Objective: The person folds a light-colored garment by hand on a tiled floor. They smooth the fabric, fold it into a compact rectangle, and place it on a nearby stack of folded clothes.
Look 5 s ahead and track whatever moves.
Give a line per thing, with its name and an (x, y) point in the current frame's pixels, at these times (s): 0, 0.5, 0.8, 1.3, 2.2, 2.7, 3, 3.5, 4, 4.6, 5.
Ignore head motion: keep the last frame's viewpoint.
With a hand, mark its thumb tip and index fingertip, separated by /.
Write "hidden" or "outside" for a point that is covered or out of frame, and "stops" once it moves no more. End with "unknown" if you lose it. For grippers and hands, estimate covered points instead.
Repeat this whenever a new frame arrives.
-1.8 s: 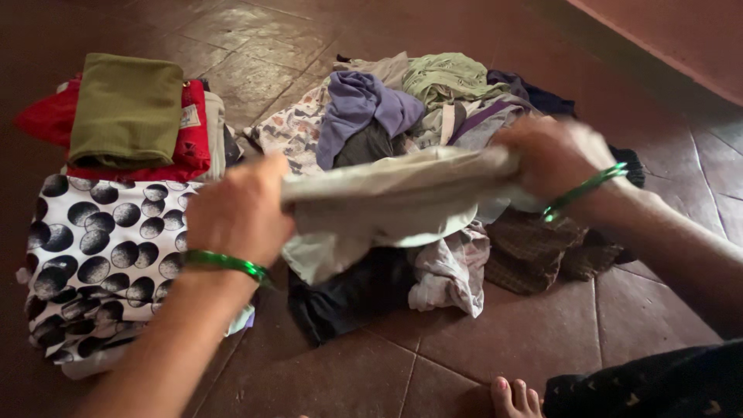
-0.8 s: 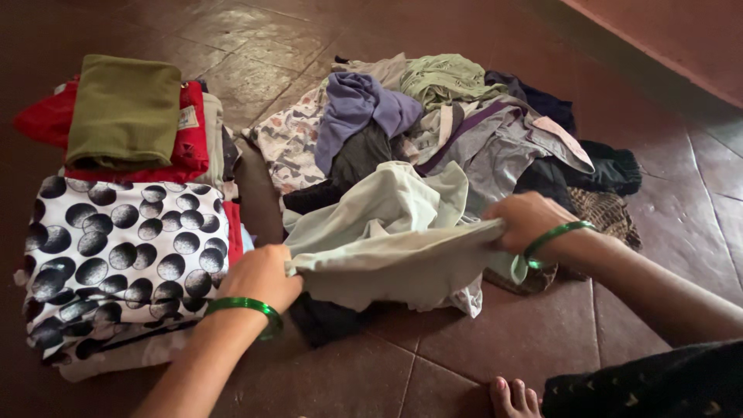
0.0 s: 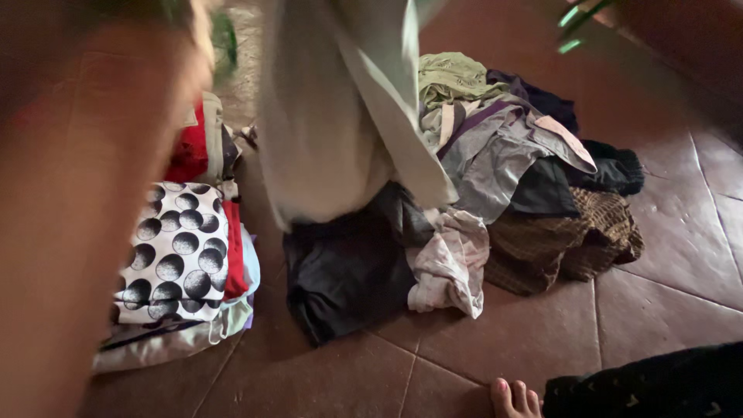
pale green T-shirt: (342, 110) (370, 207) (370, 239) (378, 208) (379, 232) (414, 227) (429, 203) (456, 203) (451, 206) (446, 207) (461, 196)
left hand: (216, 76)/(233, 42) (253, 263)/(285, 245) (296, 322)/(316, 305) (313, 280)/(338, 251) (360, 320)/(389, 304) (465, 344)/(472, 323) (372, 258)/(370, 250) (290, 212)/(286, 221) (308, 211)/(293, 188) (292, 180)/(281, 179) (300, 230)/(287, 218)
right hand: (465, 199)/(465, 197) (498, 275)/(484, 264) (497, 297)/(489, 278) (527, 224)/(523, 207) (518, 259)/(514, 248) (519, 157)/(539, 142) (577, 184)/(579, 157) (617, 190)/(617, 165) (604, 186)/(599, 163) (588, 183)/(585, 157) (632, 168)/(631, 143)

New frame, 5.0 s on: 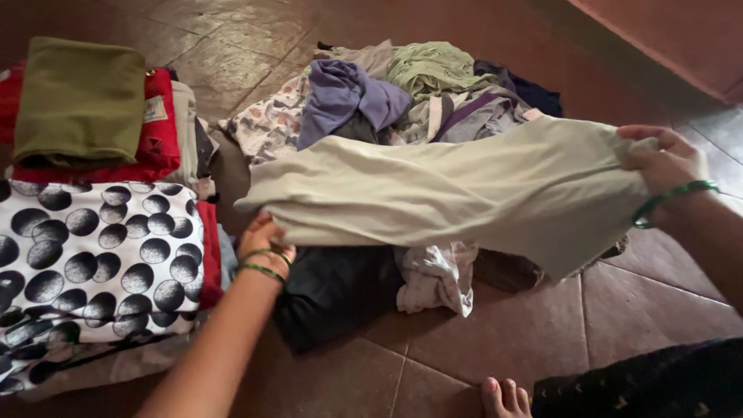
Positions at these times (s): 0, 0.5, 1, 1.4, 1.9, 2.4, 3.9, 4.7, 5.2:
pale green T-shirt: (447, 192) (442, 203) (450, 209) (437, 203) (426, 216) (431, 213) (407, 182) (412, 183) (435, 220)
left hand: (279, 228)/(265, 215) (270, 215)/(281, 220) (251, 234)/(265, 230) (248, 231)/(258, 219) (297, 242)/(238, 222) (294, 225)/(299, 198) (321, 290)/(311, 270) (294, 314)/(300, 300) (302, 315)/(313, 293)
right hand: (620, 164)/(619, 137) (607, 173)/(603, 150) (624, 169)/(619, 146) (608, 139)/(602, 111) (564, 142)/(556, 123) (574, 129)/(565, 113) (523, 199)/(542, 164) (582, 182)/(578, 184) (586, 197)/(583, 202)

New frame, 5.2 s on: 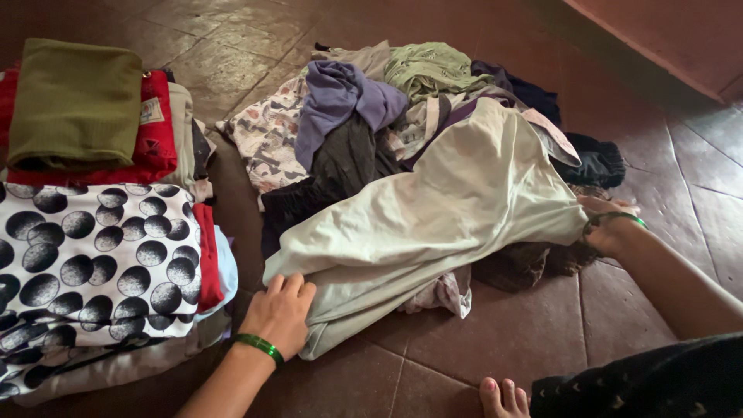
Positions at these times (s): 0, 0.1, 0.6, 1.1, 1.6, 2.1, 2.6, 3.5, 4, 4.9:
pale green T-shirt: (430, 218) (430, 218) (439, 218) (457, 205) (468, 195) (458, 203) (428, 223) (425, 221) (419, 225) (420, 220)
left hand: (296, 315)/(307, 292) (295, 327)/(308, 295) (293, 258)/(293, 255) (364, 236)/(359, 227) (343, 271)/(349, 261) (237, 211)/(260, 211) (259, 234)/(249, 226) (304, 318)/(309, 312) (311, 349)/(318, 324) (295, 329)/(314, 311)
right hand: (579, 195)/(577, 201) (575, 199)/(579, 205) (557, 220)/(592, 199) (386, 283)/(372, 260) (385, 205)/(374, 185) (371, 240)/(353, 215) (365, 340)/(346, 331) (537, 231)/(530, 211) (548, 231)/(538, 200) (578, 229)/(575, 231)

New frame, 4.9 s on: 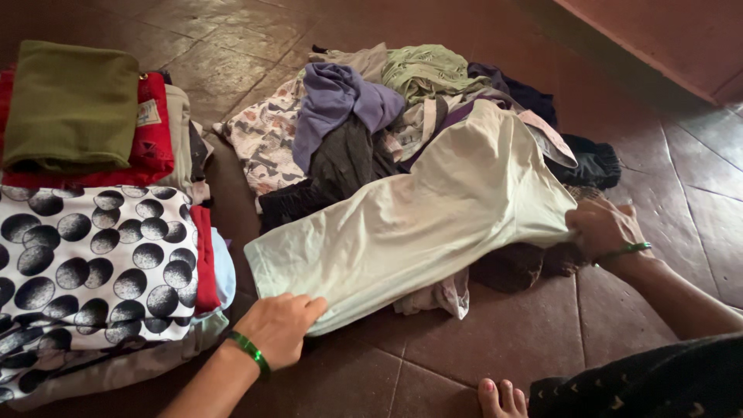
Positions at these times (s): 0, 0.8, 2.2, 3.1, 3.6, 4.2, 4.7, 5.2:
left hand: (295, 330)/(313, 312) (282, 247)/(275, 212) (314, 268)/(318, 257) (313, 314)/(318, 284) (309, 309)/(319, 285) (307, 326)/(307, 301) (306, 319)/(307, 293) (308, 324)/(309, 300)
right hand: (575, 229)/(571, 231) (534, 229)/(525, 205) (485, 158)/(482, 138) (480, 403)/(488, 381) (483, 393)/(489, 383) (471, 380)/(480, 374) (478, 394)/(482, 383) (479, 390)/(484, 378)

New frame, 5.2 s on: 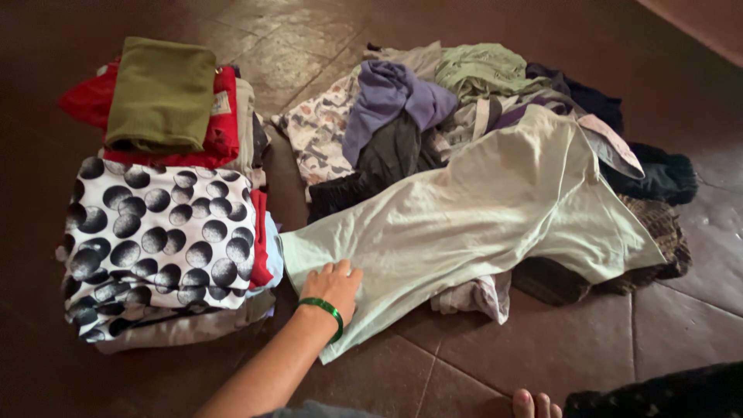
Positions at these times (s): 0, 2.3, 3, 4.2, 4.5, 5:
left hand: (351, 302)/(354, 280) (352, 282)/(356, 262) (352, 291)/(357, 268) (359, 290)/(357, 267) (357, 292)/(356, 271) (360, 298)/(357, 277)
right hand: (516, 391)/(523, 379) (530, 390)/(533, 381) (517, 384)/(519, 381) (512, 405)/(519, 396) (509, 397)/(515, 390) (502, 397)/(507, 390)

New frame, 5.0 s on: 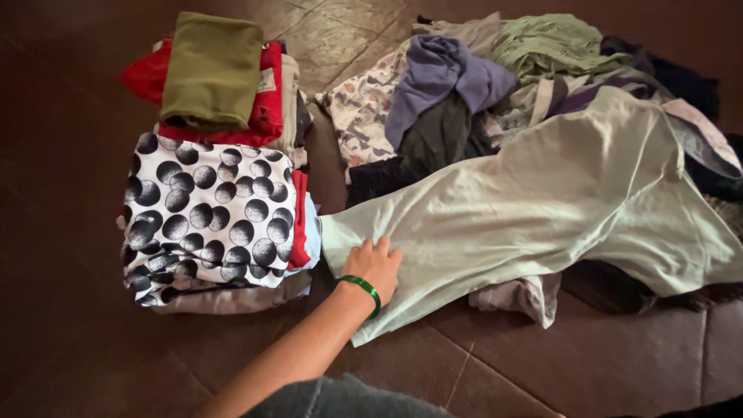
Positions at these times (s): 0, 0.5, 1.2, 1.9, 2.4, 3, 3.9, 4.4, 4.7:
pale green T-shirt: (534, 209) (534, 209) (534, 209) (534, 209) (534, 209) (534, 209) (506, 202) stops
left hand: (392, 281)/(391, 260) (388, 274)/(387, 253) (387, 275)/(389, 255) (387, 275)/(387, 255) (384, 269)/(387, 254) (388, 273)/(388, 253) (367, 231)/(370, 203) (346, 189)/(338, 193) (337, 207)/(338, 188)
right hand: (534, 399)/(540, 393) (543, 404)/(548, 401) (550, 407)/(555, 404) (546, 413)/(549, 398) (546, 406)/(554, 405) (536, 400)/(549, 382) (642, 238)/(667, 212) (639, 257)/(672, 222) (640, 255)/(670, 224)

